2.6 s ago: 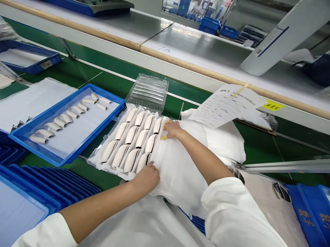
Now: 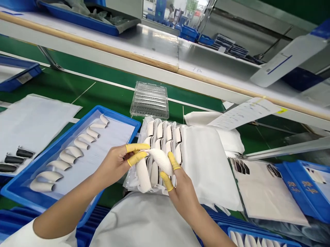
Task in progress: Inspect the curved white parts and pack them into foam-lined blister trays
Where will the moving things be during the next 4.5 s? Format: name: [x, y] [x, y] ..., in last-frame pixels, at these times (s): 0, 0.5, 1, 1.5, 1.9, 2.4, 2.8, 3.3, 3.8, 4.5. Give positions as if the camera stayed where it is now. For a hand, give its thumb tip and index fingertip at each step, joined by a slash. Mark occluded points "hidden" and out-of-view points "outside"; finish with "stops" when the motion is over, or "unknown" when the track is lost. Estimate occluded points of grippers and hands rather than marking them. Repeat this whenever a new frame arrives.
curved white shell half: [143, 176] [174, 186] [179, 186] [183, 189] [178, 182] [178, 189] [178, 188] hidden hidden [187, 182]
curved white shell half: [162, 161] [181, 183] [186, 185] [192, 189] [187, 182] [187, 191] [187, 187] [188, 190] [192, 196] [197, 184]
left hand: [143, 154]/[146, 148] [175, 168]/[171, 161] [184, 167]/[181, 161] [192, 163]/[183, 163] [188, 162]/[177, 165] [192, 163]/[181, 162] [182, 161]/[177, 158] [180, 161]/[177, 160] [181, 162]/[176, 160] [184, 188]/[175, 155]
right hand: [164, 172]/[165, 151] [185, 199]/[175, 167] [190, 213]/[184, 169] [190, 226]/[191, 174] [180, 212]/[182, 171] [181, 222]/[184, 176] [201, 238]/[178, 184] [201, 205]/[176, 202] [207, 212]/[181, 203] [195, 209]/[193, 175]

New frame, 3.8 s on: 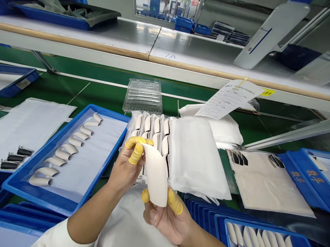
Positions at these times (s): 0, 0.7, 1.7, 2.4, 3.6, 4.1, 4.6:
white foam liner sheet: [197, 156] [197, 156] [197, 156] [197, 156] [197, 156] [197, 156] [206, 160]
curved white shell half: hidden [158, 165] [150, 152] [150, 179] hidden [176, 142] [171, 132]
curved white shell half: [157, 175] [168, 166] [159, 161] hidden [190, 186] [182, 143] [175, 132]
left hand: [143, 142]/[145, 143] [152, 170]/[148, 139] [156, 160]/[153, 145] [139, 178]/[156, 181] [174, 158]/[171, 158] [185, 128]/[180, 131] [176, 125]/[176, 124]
right hand: [168, 188]/[149, 183] [159, 188]/[164, 157] [155, 180]/[159, 158] [155, 206]/[150, 209] [202, 199]/[175, 194] [173, 182]/[174, 161] [168, 199]/[164, 171]

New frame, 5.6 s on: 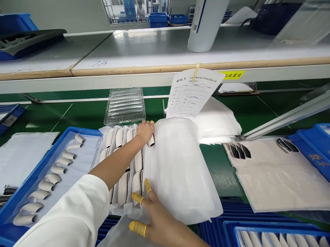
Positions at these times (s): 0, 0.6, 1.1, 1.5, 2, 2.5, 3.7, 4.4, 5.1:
white foam liner sheet: [179, 168] [167, 163] stops
curved white shell half: [152, 139] [148, 132] stops
curved white shell half: [24, 220] [24, 220] [26, 206] [22, 214] [47, 208] [78, 209] [31, 223] [43, 215] [60, 201]
curved white shell half: [32, 207] [32, 207] [32, 207] [32, 196] [65, 182] [110, 189] [38, 216] [51, 207] [68, 197]
left hand: [151, 127]/[151, 126] [107, 149]/[109, 142] [28, 196]/[24, 197] [15, 201]/[15, 202] [31, 185]/[41, 180] [71, 180]/[81, 171] outside/[3, 192] [2, 194]/[18, 183] [41, 173]/[49, 168]
right hand: [129, 230]/[133, 193] [141, 196]/[142, 178] unknown

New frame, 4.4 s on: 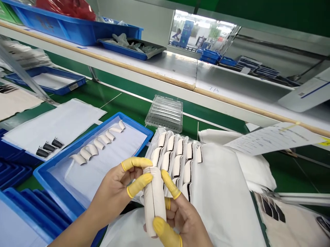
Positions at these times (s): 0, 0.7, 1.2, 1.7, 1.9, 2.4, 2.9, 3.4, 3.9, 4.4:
curved white shell half: [149, 202] [178, 201] [184, 204] [177, 200] [178, 200] [180, 218] [182, 208] [179, 198] [190, 202] [194, 207]
curved white shell half: [159, 199] [174, 197] [177, 197] [173, 193] [174, 194] [182, 215] [173, 196] [178, 192] [183, 197] [184, 202]
left hand: [147, 174]/[150, 167] [171, 169]/[169, 165] [178, 171]/[174, 167] [176, 167]/[171, 167] [176, 168]/[171, 167] [179, 175]/[176, 170] [177, 171]/[172, 171] [179, 168]/[172, 172] [176, 165]/[171, 163] [179, 166]/[174, 165]
right hand: [148, 236]/[154, 176] [168, 238]/[175, 174] [172, 243]/[180, 174] [171, 231]/[172, 178] [172, 231]/[172, 178] outside/[178, 200] unknown

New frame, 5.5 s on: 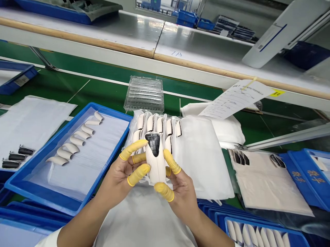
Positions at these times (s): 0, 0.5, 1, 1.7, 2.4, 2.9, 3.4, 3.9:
curved white shell half: [153, 165] [152, 157] [158, 161] [161, 160] [156, 181] [162, 165] [177, 169] [183, 169]
curved white shell half: [162, 163] hidden hidden hidden hidden [175, 167] [188, 174] [191, 173]
left hand: [148, 168]/[144, 140] [144, 154]/[145, 135] [149, 162]/[156, 142] [152, 159]/[155, 140] [142, 180]/[161, 180] [166, 173]/[156, 142] [175, 174]/[169, 148] [183, 175]/[177, 152]
right hand: [154, 183]/[158, 150] [158, 175]/[157, 153] [165, 191]/[143, 191] [166, 180]/[167, 172] unknown

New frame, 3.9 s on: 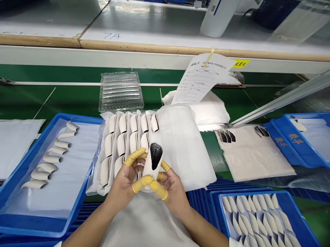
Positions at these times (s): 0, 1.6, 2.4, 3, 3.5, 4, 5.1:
white foam liner sheet: [181, 148] [189, 147] [185, 148] [151, 128] stops
curved white shell half: [149, 167] [154, 145] hidden hidden hidden hidden hidden
curved white shell half: [156, 169] [157, 145] [157, 141] [155, 136] stops
curved white shell half: [41, 175] [41, 175] [41, 175] [41, 175] [39, 168] [36, 161] [121, 172]
curved white shell half: [47, 167] [47, 167] [47, 167] [47, 167] [44, 161] [40, 155] [128, 168]
left hand: [149, 173]/[143, 149] [155, 133]/[153, 134] [156, 150]/[159, 148] [59, 153]/[56, 150] unknown
right hand: [147, 187]/[150, 157] [142, 205]/[141, 172] [143, 198]/[143, 184] unknown

